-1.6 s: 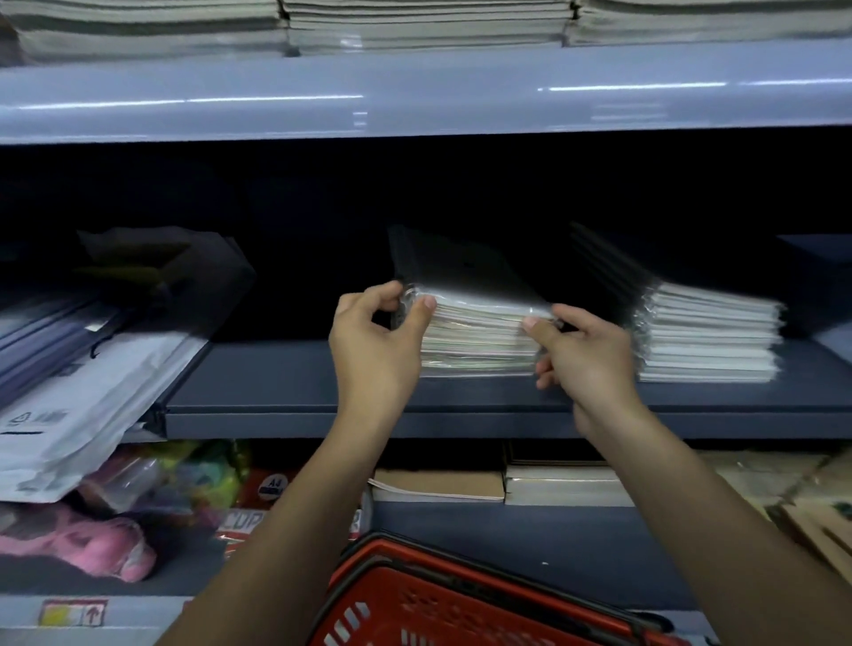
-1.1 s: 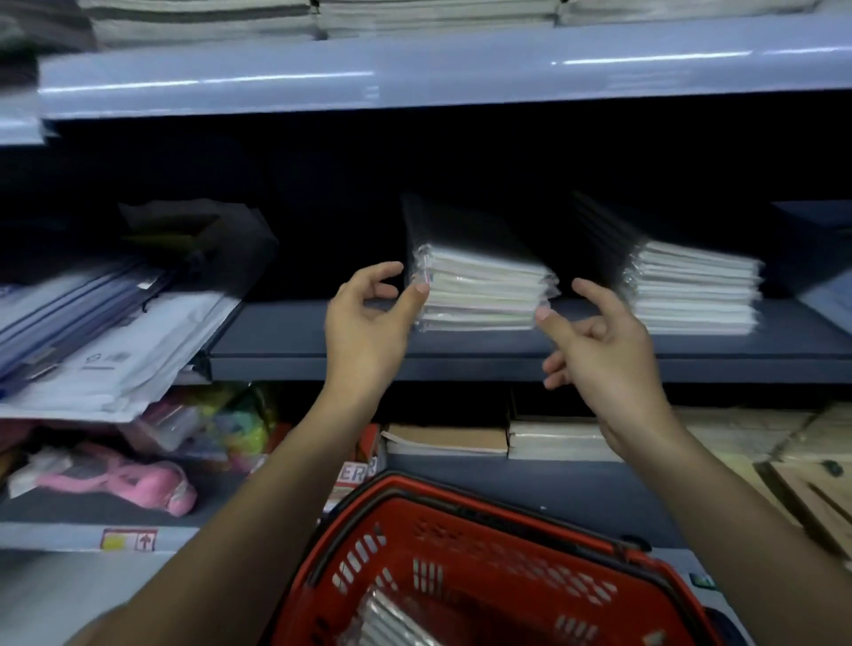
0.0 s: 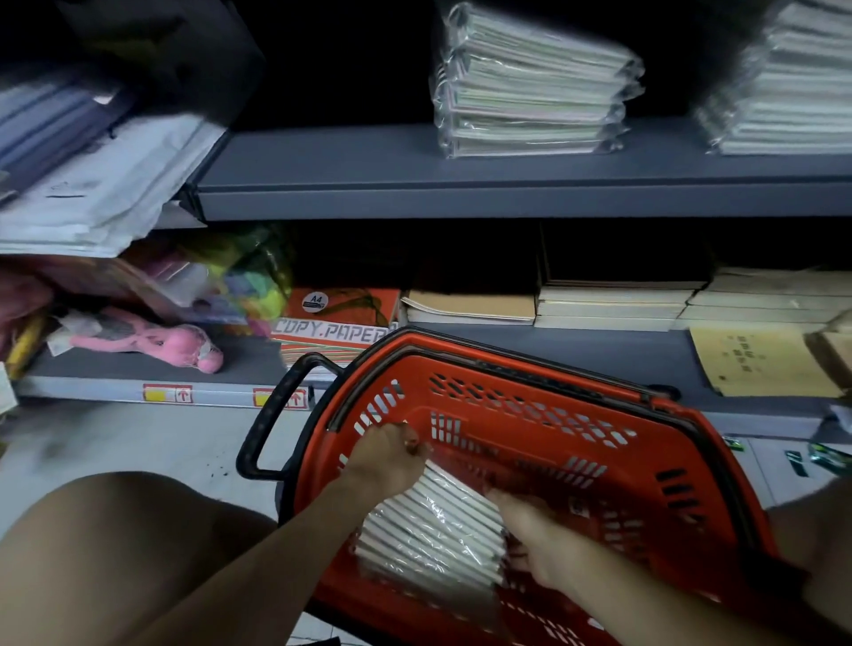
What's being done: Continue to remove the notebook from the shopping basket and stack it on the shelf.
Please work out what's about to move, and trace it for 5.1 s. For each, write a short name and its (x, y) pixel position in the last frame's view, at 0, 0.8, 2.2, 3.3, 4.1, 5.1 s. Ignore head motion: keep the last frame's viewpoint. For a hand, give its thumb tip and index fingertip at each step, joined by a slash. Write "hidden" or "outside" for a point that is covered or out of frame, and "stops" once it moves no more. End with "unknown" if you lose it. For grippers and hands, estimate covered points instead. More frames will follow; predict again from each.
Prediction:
white plastic-wrapped spiral notebook: (459, 485) (433, 481) (241, 172) (287, 102) (319, 128) (319, 128)
white plastic-wrapped spiral notebook: hidden (446, 493) (446, 493) (446, 493) (446, 493) (478, 470)
left hand: (423, 441)/(422, 454) (351, 450)/(367, 450) (162, 238)/(163, 212) (245, 158)/(222, 131) (406, 431)/(398, 437) (411, 458)/(406, 437)
right hand: (482, 488)/(487, 502) (519, 482)/(507, 487) (348, 233)/(392, 199) (368, 138)/(387, 133) (483, 456)/(502, 492) (527, 513)/(523, 509)

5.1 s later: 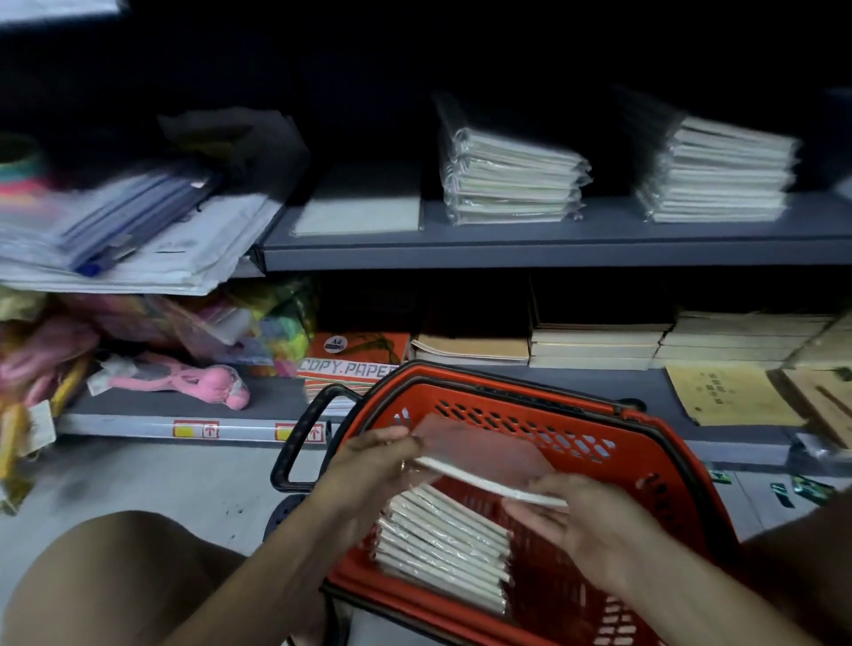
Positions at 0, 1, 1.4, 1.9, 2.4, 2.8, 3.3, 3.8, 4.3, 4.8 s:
white plastic-wrapped spiral notebook: (485, 464) (336, 232) (351, 227) (357, 203) (359, 192) (359, 200) stops
white plastic-wrapped spiral notebook: (466, 510) (466, 510) (466, 510) (466, 510) (466, 510) (466, 510) (466, 510) (466, 510) (463, 505) (461, 480)
left hand: (431, 448)/(425, 438) (242, 290)/(241, 247) (284, 274)/(267, 251) (297, 227)/(284, 218) (295, 220)/(281, 207) (352, 287)/(353, 265) (388, 380)/(401, 362) (434, 439)/(425, 451) (417, 456)/(422, 480) (402, 469)/(407, 464)
right hand: (526, 496)/(522, 491) (405, 268)/(387, 273) (391, 269)/(423, 251) (393, 225)/(412, 215) (396, 207)/(415, 197) (357, 304)/(362, 299) (370, 422)/(391, 412) (490, 467)/(497, 490) (497, 524)/(493, 533) (517, 509)/(509, 497)

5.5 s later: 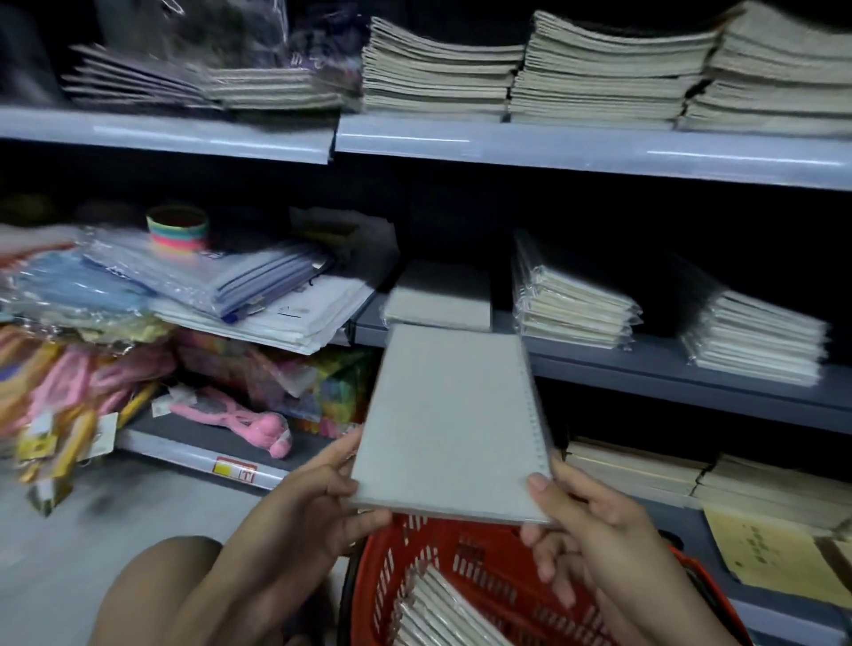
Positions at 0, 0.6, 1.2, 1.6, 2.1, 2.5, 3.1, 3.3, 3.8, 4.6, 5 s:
white plastic-wrapped spiral notebook: (453, 420) (430, 316) (435, 300) (436, 291) (434, 294) (434, 294) (434, 294) (434, 294) (434, 294) (434, 294) hidden
white plastic-wrapped spiral notebook: (469, 605) (469, 605) (469, 605) (469, 605) (469, 605) (469, 605) (484, 622) (483, 623) (496, 623) (450, 442) (436, 330)
left hand: (361, 490)/(400, 432) (370, 350)/(372, 326) (385, 315)/(375, 308) (389, 298)/(378, 293) (405, 328)/(398, 318) (447, 446)/(445, 441) (458, 561)/(441, 587) (460, 568)/(443, 579) (447, 580)/(457, 581) (375, 513)/(409, 442) (372, 361)/(398, 331)
right hand: (527, 473)/(516, 447) (475, 354)/(482, 356) (479, 332)/(488, 324) (475, 316)/(484, 310) (495, 348)/(500, 338) (534, 483)/(531, 489) (509, 600)/(511, 631) (511, 631)/(506, 645) outside (515, 517)/(523, 448) (486, 372)/(487, 334)

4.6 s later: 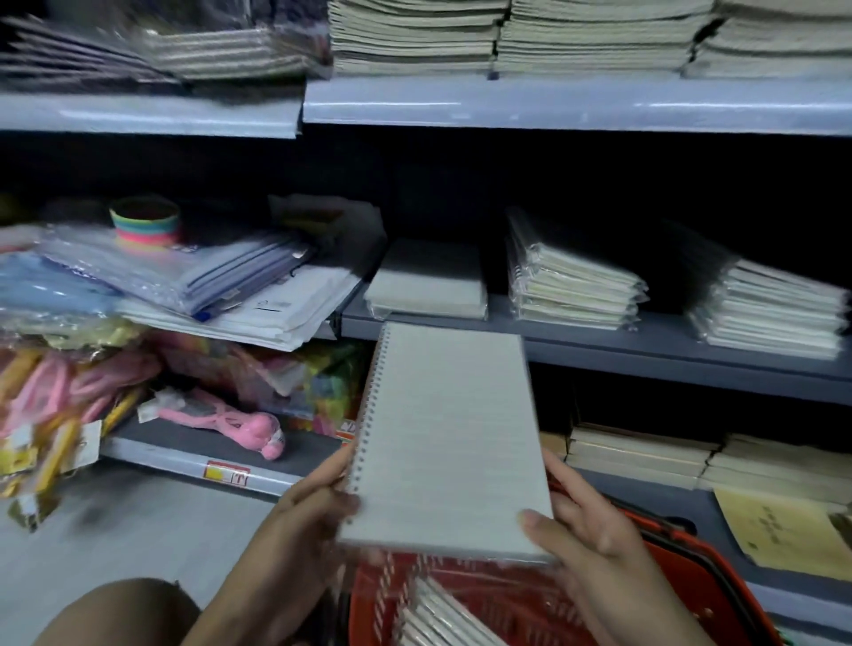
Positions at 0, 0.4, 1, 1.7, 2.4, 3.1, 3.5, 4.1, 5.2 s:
white plastic-wrapped spiral notebook: (446, 440) (426, 317) (426, 293) (427, 270) (430, 279) (430, 279) (430, 279) (430, 279) hidden
white plastic-wrapped spiral notebook: (463, 610) (463, 610) (463, 610) (463, 610) (463, 610) (492, 635) outside (490, 537) (421, 298)
left hand: (364, 526)/(400, 443) (357, 355)/(384, 321) (380, 328)/(362, 306) (392, 285)/(363, 272) (430, 536)/(434, 535) (467, 574)/(443, 592) (457, 591)/(460, 600) (397, 608)/(433, 537) (366, 343)/(353, 322)
right hand: (520, 522)/(526, 443) (482, 362)/(482, 320) (470, 345)/(488, 322) (477, 294)/(494, 281) (515, 556)/(519, 577) outside outside (574, 640)/(566, 557) (471, 354)/(494, 331)

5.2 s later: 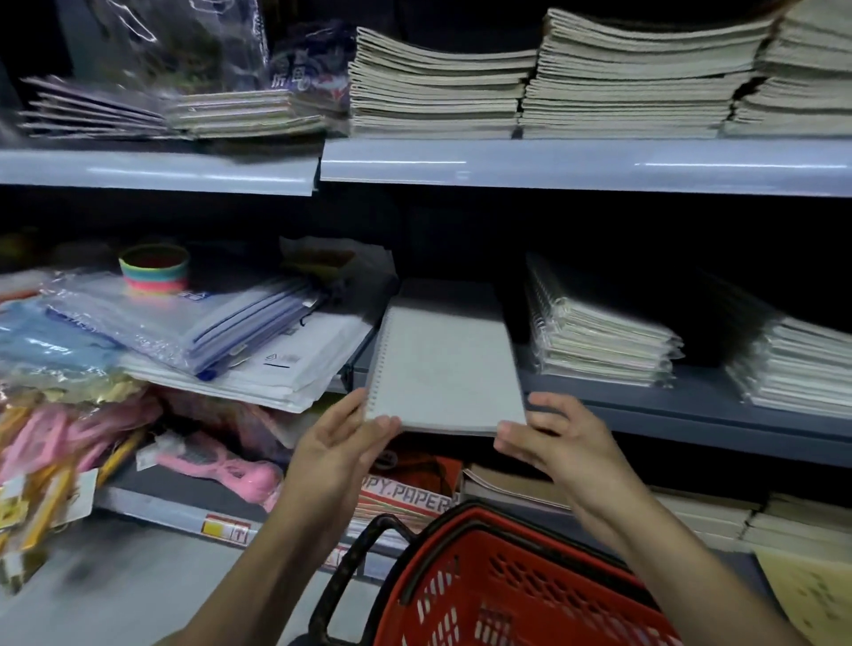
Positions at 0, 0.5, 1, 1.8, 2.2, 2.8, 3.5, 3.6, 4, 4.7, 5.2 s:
white plastic-wrapped spiral notebook: (443, 362) (442, 331) (444, 315) (444, 322) (444, 322) (444, 322) (444, 322) (444, 322) (444, 322) hidden hidden
white plastic-wrapped spiral notebook: outside outside outside outside outside outside outside outside (490, 506) (450, 369) (442, 350)
left hand: (386, 417)/(370, 387) (385, 349)/(372, 341) (387, 329)/(370, 323) outside outside outside outside outside outside/(388, 562) (358, 423)/(366, 393) (377, 403)/(357, 384)
right hand: (500, 427)/(523, 398) (499, 368)/(504, 361) (497, 336)/(501, 330) outside outside outside outside outside outside/(604, 572) (523, 445)/(528, 398) (508, 414)/(523, 400)

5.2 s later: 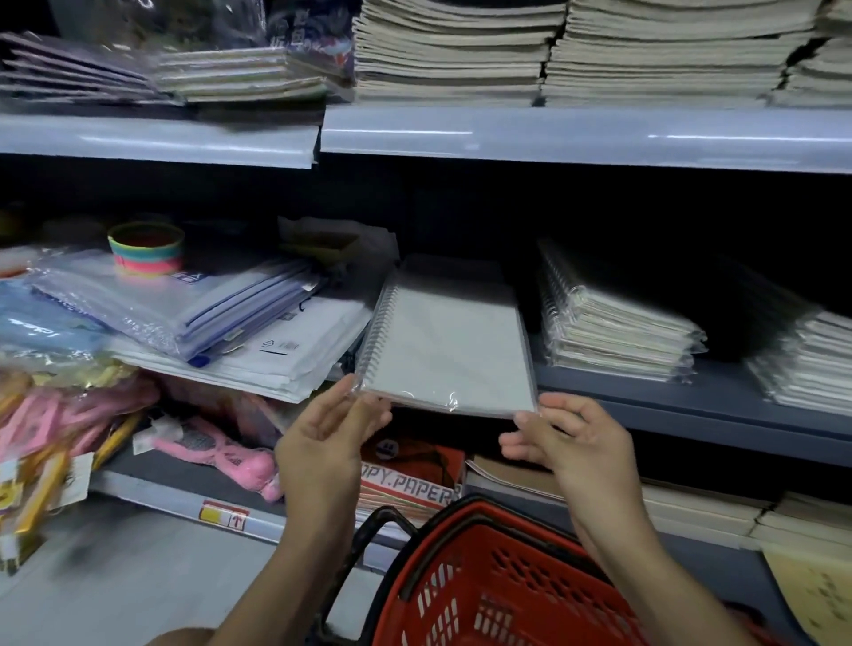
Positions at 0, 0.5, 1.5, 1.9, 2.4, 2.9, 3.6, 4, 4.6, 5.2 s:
white plastic-wrapped spiral notebook: (449, 341) (454, 295) (449, 297) (449, 297) (449, 297) (449, 297) (449, 297) hidden hidden hidden
white plastic-wrapped spiral notebook: outside outside outside outside outside outside (475, 468) (460, 332) (454, 307) (456, 292)
left hand: (380, 397)/(358, 376) (394, 310)/(378, 304) outside outside outside outside/(445, 639) (378, 535)/(376, 479) (377, 346)/(385, 336) (385, 333)/(369, 324) (400, 305)/(380, 290)
right hand: (521, 412)/(536, 397) (515, 328)/(516, 325) outside outside outside outside (580, 559)/(572, 495) (527, 381)/(511, 375) (517, 366)/(520, 365) (521, 330)/(527, 321)

